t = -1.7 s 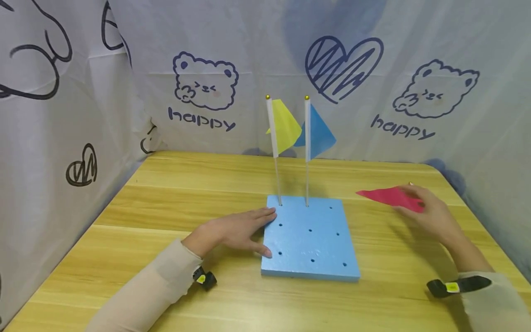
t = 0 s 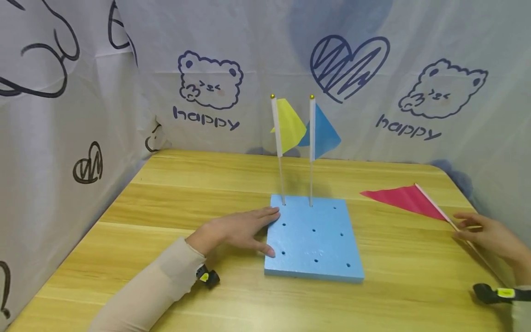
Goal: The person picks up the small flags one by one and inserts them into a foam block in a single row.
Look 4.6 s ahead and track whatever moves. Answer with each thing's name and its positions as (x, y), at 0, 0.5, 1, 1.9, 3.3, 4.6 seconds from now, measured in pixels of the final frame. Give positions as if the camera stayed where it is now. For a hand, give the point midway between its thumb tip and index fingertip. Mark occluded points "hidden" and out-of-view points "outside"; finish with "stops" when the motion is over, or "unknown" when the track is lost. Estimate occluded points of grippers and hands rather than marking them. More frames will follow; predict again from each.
pink triangular flag on a stick: (419, 202) (419, 203) (417, 202) (431, 184) (422, 167) (399, 142)
right hand: (440, 221) (445, 226) (446, 225) (443, 213) (413, 201) (373, 176)

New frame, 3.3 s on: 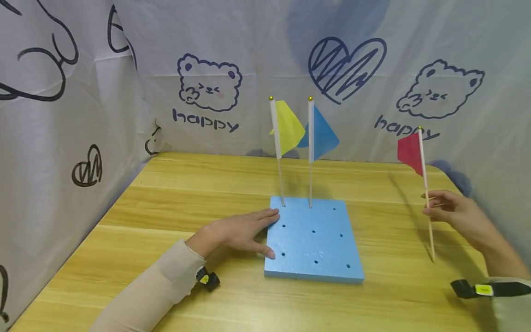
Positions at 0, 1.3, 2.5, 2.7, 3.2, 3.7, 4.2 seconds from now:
pink triangular flag on a stick: (419, 166) (394, 142) (355, 132) (351, 133) (344, 138) (342, 140) (349, 139)
right hand: (412, 201) (372, 177) (336, 167) (332, 167) (327, 172) stops

